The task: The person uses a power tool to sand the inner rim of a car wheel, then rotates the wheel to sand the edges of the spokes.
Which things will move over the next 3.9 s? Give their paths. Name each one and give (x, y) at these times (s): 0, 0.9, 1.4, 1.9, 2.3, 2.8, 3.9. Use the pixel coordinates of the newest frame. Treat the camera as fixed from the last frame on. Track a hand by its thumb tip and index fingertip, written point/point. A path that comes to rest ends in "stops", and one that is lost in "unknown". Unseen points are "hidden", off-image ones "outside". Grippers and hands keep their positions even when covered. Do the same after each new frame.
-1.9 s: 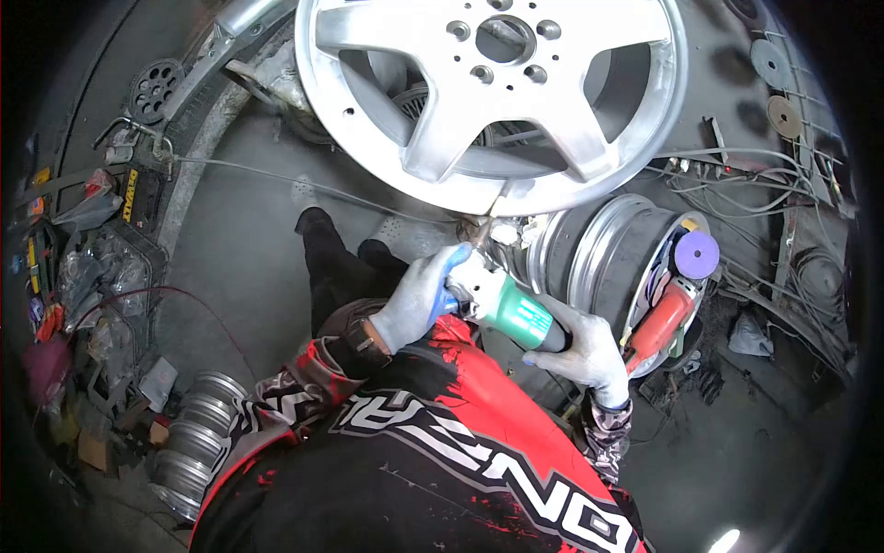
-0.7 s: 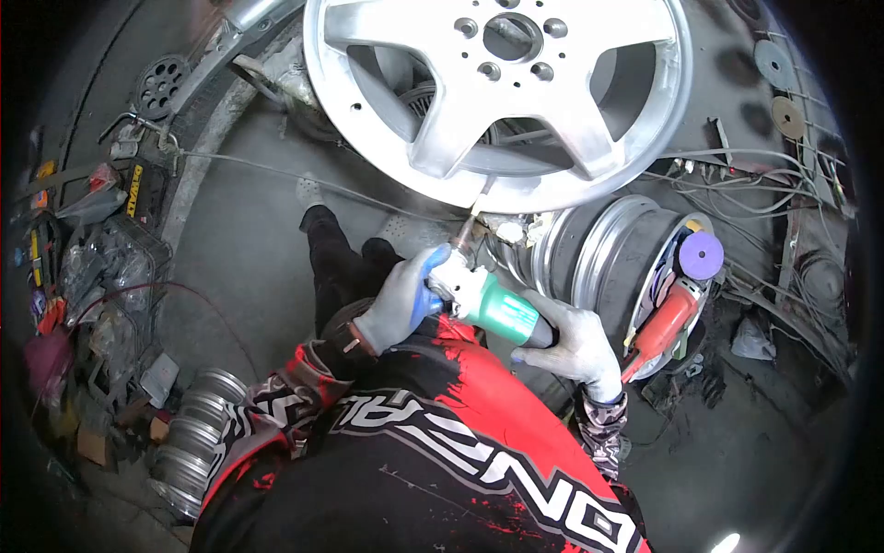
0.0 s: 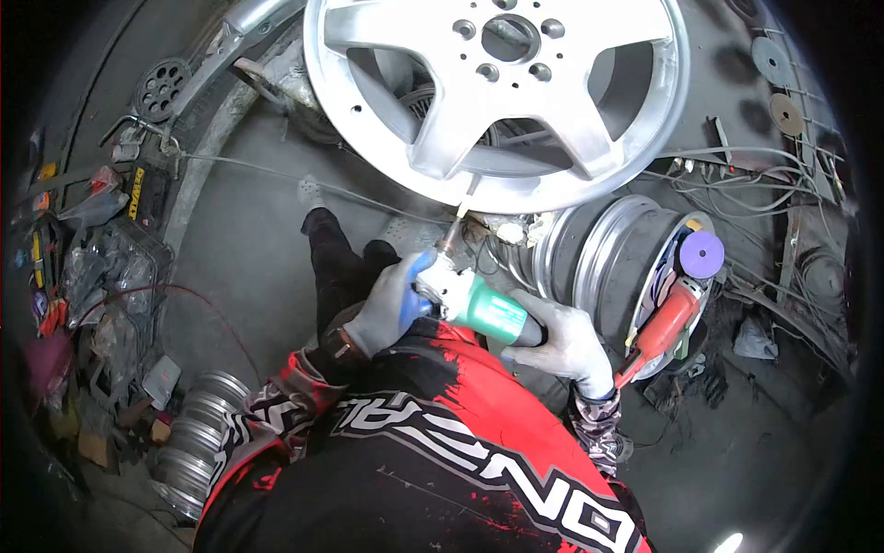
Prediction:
green angle grinder with sanding spindle: (475, 303) (467, 304) (489, 308) (446, 324) (453, 333) (408, 431) (366, 488)
left hand: (425, 249)/(451, 256) (430, 302)/(428, 257) (445, 259)/(462, 260) (407, 293)/(414, 274) (463, 299)/(445, 267) (312, 422)/(381, 365) (287, 422)/(307, 388)
right hand: (511, 352)/(516, 291) (508, 350)/(510, 291) (519, 361)/(530, 301) (467, 360)/(479, 301) (425, 339)/(487, 299) (355, 416)/(444, 406) (392, 524)/(403, 485)

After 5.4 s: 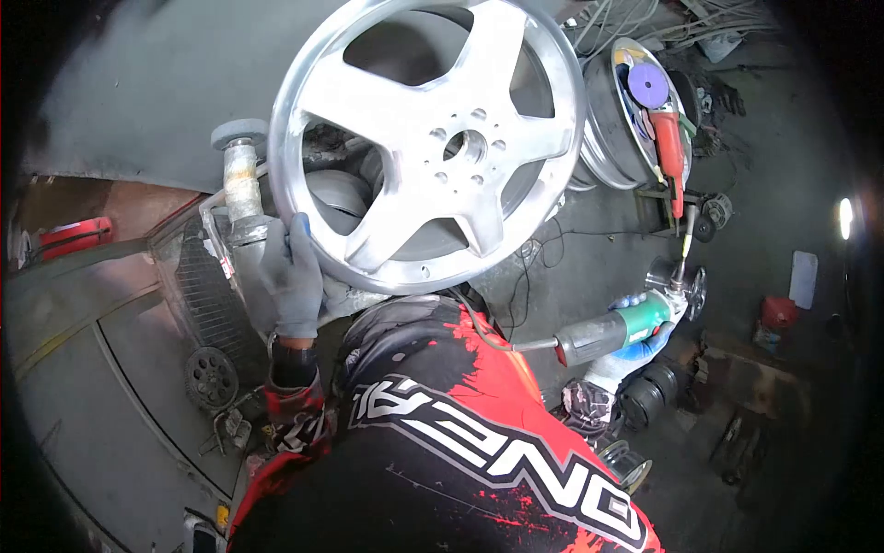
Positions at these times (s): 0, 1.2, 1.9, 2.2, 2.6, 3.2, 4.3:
green angle grinder with sanding spindle: (635, 322) (619, 120) (601, 105) (606, 149) (583, 229) (590, 374) (604, 373)
silver five-spoke car wheel: (461, 147) (438, 158) (448, 140) (457, 144) (466, 143) stops
left hand: (303, 214)/(299, 236) (336, 278)/(344, 270) (314, 262)/(318, 251) (280, 215)/(285, 218) (274, 125)/(267, 140) (284, 121)/(277, 121) (467, 356)/(456, 352)
right hand: (671, 326)/(655, 291) (648, 100)/(616, 81) (632, 78)/(598, 65) (637, 131)/(606, 115) (621, 218)/(596, 195) (616, 382)/(606, 354) (627, 371)/(615, 347)

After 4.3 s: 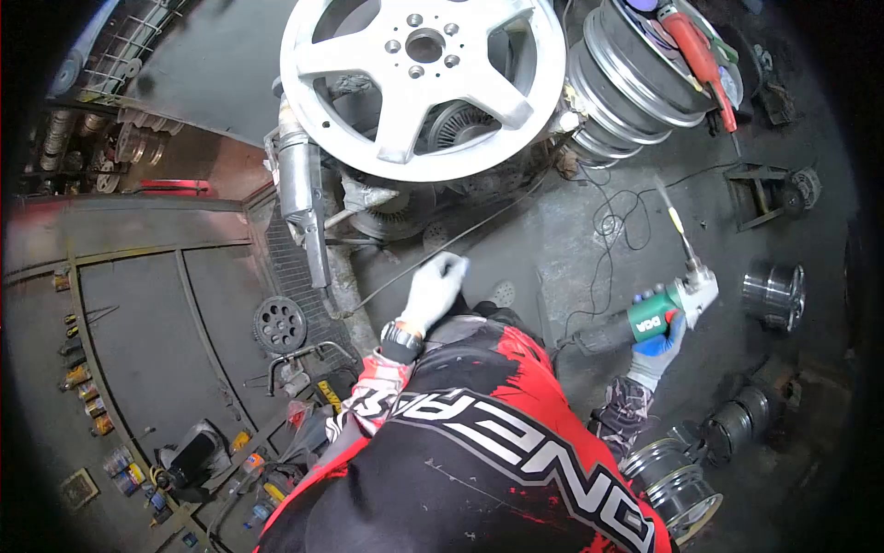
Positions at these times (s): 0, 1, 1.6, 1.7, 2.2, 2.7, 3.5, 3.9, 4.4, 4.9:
green angle grinder with sanding spindle: (651, 317) (485, 261) (480, 265) (480, 266) (481, 269) (454, 258) (473, 270) (476, 274) (442, 260) (434, 271)
left hand: (461, 258)/(457, 258) (496, 208)/(505, 196) (489, 208)/(493, 199) (490, 209)/(494, 201) (492, 211)/(496, 207) (465, 206)/(470, 193) (486, 216)/(487, 209) (489, 215)/(486, 218) (458, 210)/(465, 195) (450, 222)/(454, 214)
right hand: (681, 314)/(665, 282) (494, 235)/(508, 209) (490, 236)/(502, 214) (490, 236)/(504, 213) (492, 236)/(503, 216) (469, 226)/(478, 207) (490, 238)/(492, 220) (490, 241)/(492, 224) (458, 229)/(468, 208) (450, 238)/(449, 223)

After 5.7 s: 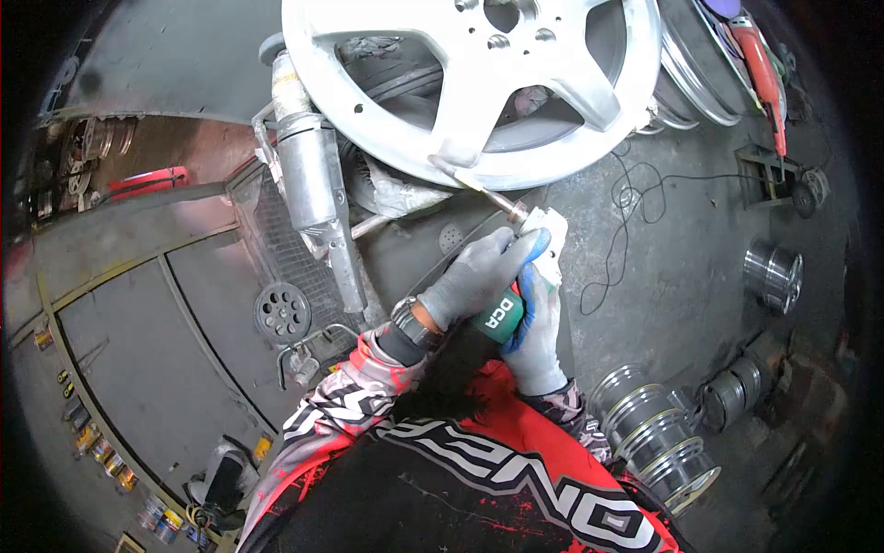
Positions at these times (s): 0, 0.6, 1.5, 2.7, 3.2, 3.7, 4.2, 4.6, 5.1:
green angle grinder with sanding spindle: (503, 312) (515, 321) (513, 324) (500, 322) (477, 313) (473, 317) (460, 312) (456, 314) (469, 339)
left hand: (530, 260)/(537, 236) (530, 271)/(553, 245) (542, 259)/(551, 257) (535, 266)/(530, 260) (500, 256)/(514, 242) (492, 266)/(512, 243) (493, 255)/(495, 244) (487, 254)/(488, 248) (538, 264)/(522, 269)
right hand: (512, 281)/(519, 251) (538, 281)/(534, 261) (540, 286)/(541, 267) (516, 288)/(527, 265) (498, 273)/(508, 250) (505, 274)/(501, 255) (474, 280)/(487, 254) (477, 277)/(473, 258) (513, 295)/(509, 277)

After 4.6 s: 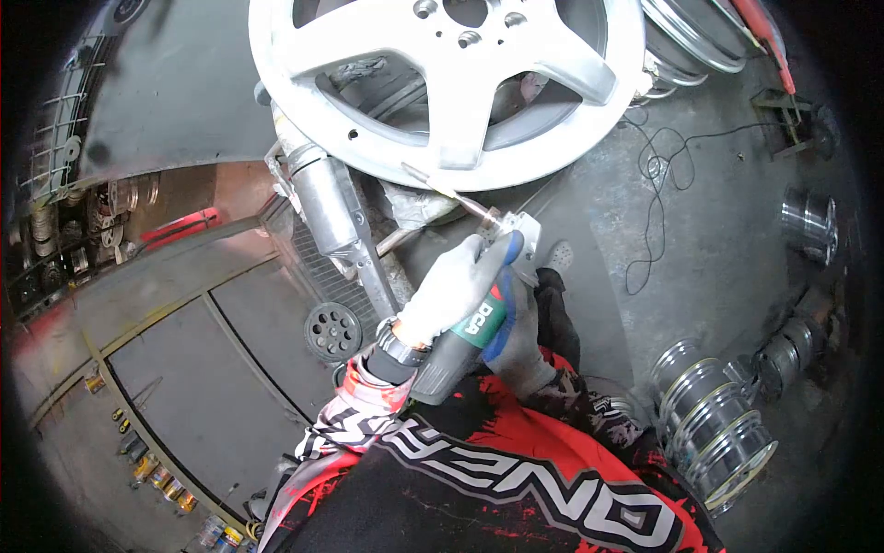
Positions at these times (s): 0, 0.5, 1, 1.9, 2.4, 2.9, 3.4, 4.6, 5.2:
green angle grinder with sanding spindle: (482, 317) (499, 341) (492, 331) (489, 314) (491, 315) (493, 306) (493, 307) (665, 328) (774, 282)
left hand: (504, 253)/(507, 246) (558, 255)/(546, 261) (521, 250)/(527, 251) (490, 272)/(501, 236) (491, 273)/(502, 239) (494, 268)/(502, 235) (495, 268)/(503, 235) (646, 370)/(650, 312) (747, 329)/(733, 278)
right hand: (497, 278)/(492, 258) (537, 291)/(532, 272) (513, 292)/(525, 265) (476, 309)/(530, 249) (474, 310)/(535, 251) (471, 303)/(533, 241) (475, 301)/(537, 238) (706, 335)/(705, 263) (798, 298)/(778, 247)

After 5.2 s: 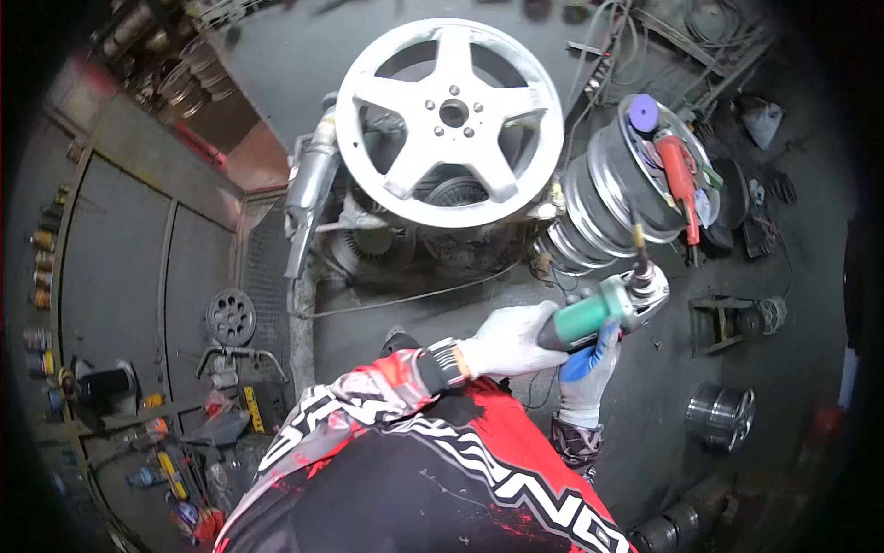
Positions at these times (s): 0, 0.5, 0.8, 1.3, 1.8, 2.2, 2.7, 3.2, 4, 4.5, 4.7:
green angle grinder with sanding spindle: (591, 314) (565, 314) (612, 328) (591, 378) (526, 362) (493, 386) (435, 338) (432, 320) stops
left hand: (563, 354)/(553, 314) (493, 358)/(499, 316) (390, 360)/(378, 349) (417, 381)/(406, 379) (437, 347)/(423, 321) (514, 305)/(506, 282) (458, 245)/(445, 243) (459, 242)/(452, 239) (456, 239)/(443, 242) stops
right hand: (613, 317)/(598, 289) (574, 296)/(563, 292) (626, 313)/(618, 290) (587, 369)/(588, 345) (520, 388)/(510, 330) (466, 389)/(444, 329) (414, 322)/(409, 290) (411, 314)/(429, 280) (489, 213)/(475, 212) (472, 206)/(482, 223) (469, 207)/(482, 223)

